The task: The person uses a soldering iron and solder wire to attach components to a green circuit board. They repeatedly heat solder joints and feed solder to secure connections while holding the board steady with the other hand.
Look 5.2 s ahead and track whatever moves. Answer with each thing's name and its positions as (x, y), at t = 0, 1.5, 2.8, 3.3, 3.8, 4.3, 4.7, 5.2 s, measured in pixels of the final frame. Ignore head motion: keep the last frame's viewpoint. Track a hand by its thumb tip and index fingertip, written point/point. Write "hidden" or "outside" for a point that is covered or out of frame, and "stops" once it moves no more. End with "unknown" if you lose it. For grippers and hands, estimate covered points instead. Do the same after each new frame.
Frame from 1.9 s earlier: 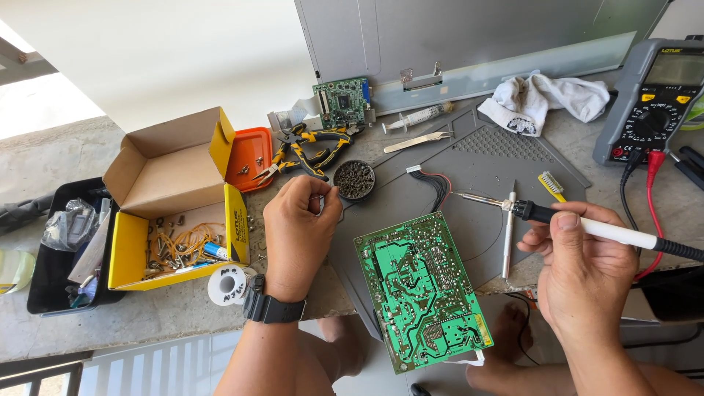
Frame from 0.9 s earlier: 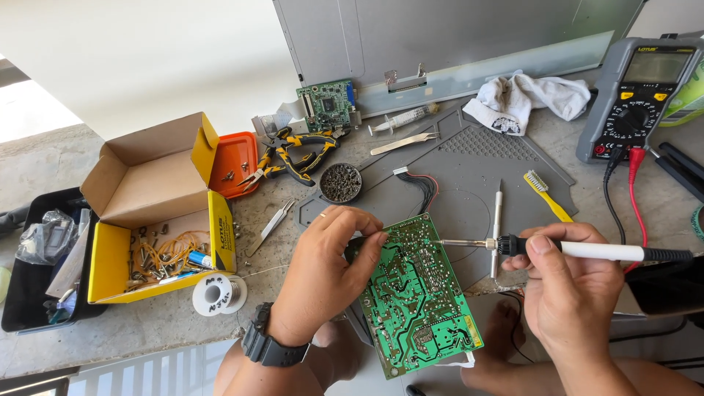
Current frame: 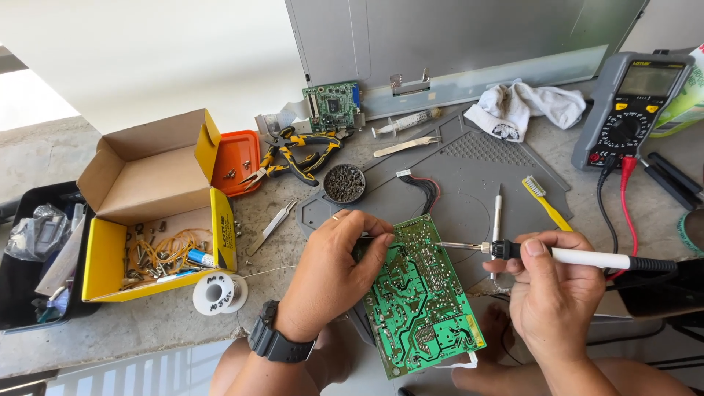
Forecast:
right hand: (533, 243)/(535, 244) (537, 239)/(534, 243) (519, 238)/(520, 241) stops

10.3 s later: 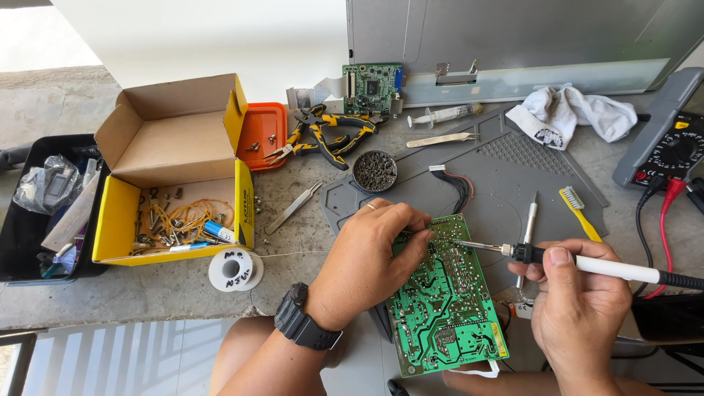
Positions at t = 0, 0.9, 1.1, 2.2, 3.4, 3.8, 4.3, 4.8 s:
white and black soldering iron: (574, 262) (576, 261) (577, 261) (533, 191) (532, 193) (566, 220) (579, 226) (575, 226)
thin silver solder wire: (432, 231) (434, 231) (433, 231) (368, 188) (356, 179) (362, 178) stops
left hand: (428, 235)/(417, 236) (428, 235)/(419, 235) (428, 235)/(418, 235) (364, 192)/(353, 203) (352, 184)/(344, 193) (358, 183)/(351, 190) stops
right hand: (560, 249)/(559, 252) (559, 249)/(560, 252) (559, 249)/(560, 252) (502, 184)/(514, 182) (508, 184)/(521, 183) (548, 207)/(555, 208) (558, 213)/(565, 212) (554, 214)/(562, 214)

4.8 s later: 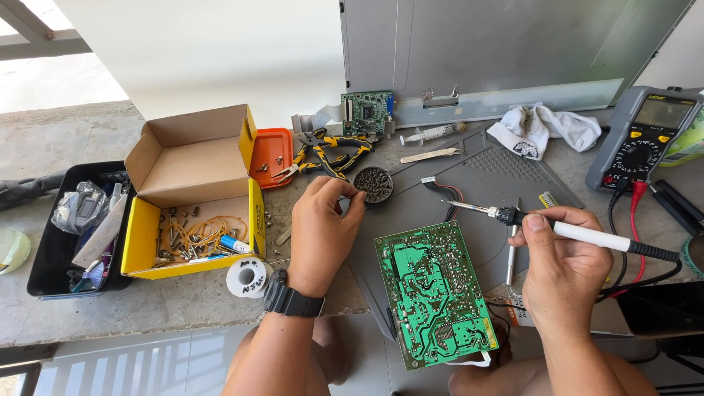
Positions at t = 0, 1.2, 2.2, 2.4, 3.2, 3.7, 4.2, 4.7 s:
white and black soldering iron: (554, 227) (560, 229) (565, 252) (562, 252) (559, 251) stops
thin silver solder wire: (364, 192) (364, 191) (431, 236) stops
left hand: (361, 196)/(354, 201) (359, 194)/(353, 202) (425, 238)/(418, 238) (425, 242)/(415, 246) stops
right hand: (535, 216)/(543, 217) (541, 219)/(547, 220) (550, 240)/(550, 242) (548, 240)/(546, 244) (544, 240)/(542, 242) stops

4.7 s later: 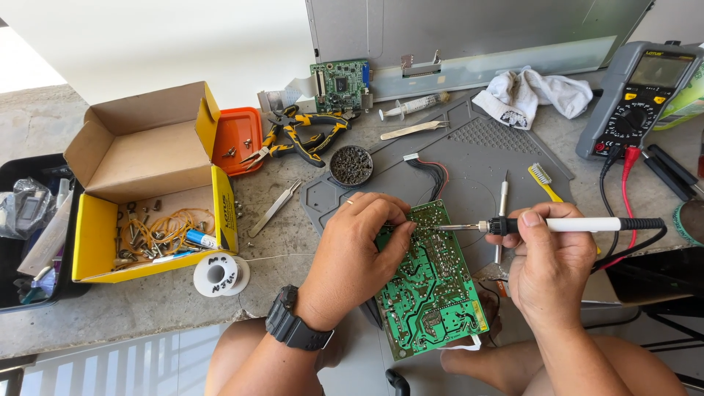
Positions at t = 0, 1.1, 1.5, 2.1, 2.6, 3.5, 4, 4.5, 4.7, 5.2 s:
thin silver solder wire: (415, 223) (415, 223) (393, 209) (343, 175) (346, 173) (402, 223) (419, 225) stops
left hand: (410, 225)/(399, 229) (410, 226)/(397, 228) (390, 212)/(382, 215) (337, 177)/(333, 185) (342, 175)/(335, 182) (398, 227)/(388, 229) (415, 230)/(404, 230) stops
right hand: (531, 214)/(530, 217) (540, 213)/(541, 215) (537, 213)/(538, 214) (535, 212)/(534, 214) (534, 210)/(533, 213) (537, 215)/(536, 216) (545, 215)/(545, 216) (532, 215)/(531, 220) (530, 215)/(529, 219) (526, 214)/(527, 219)

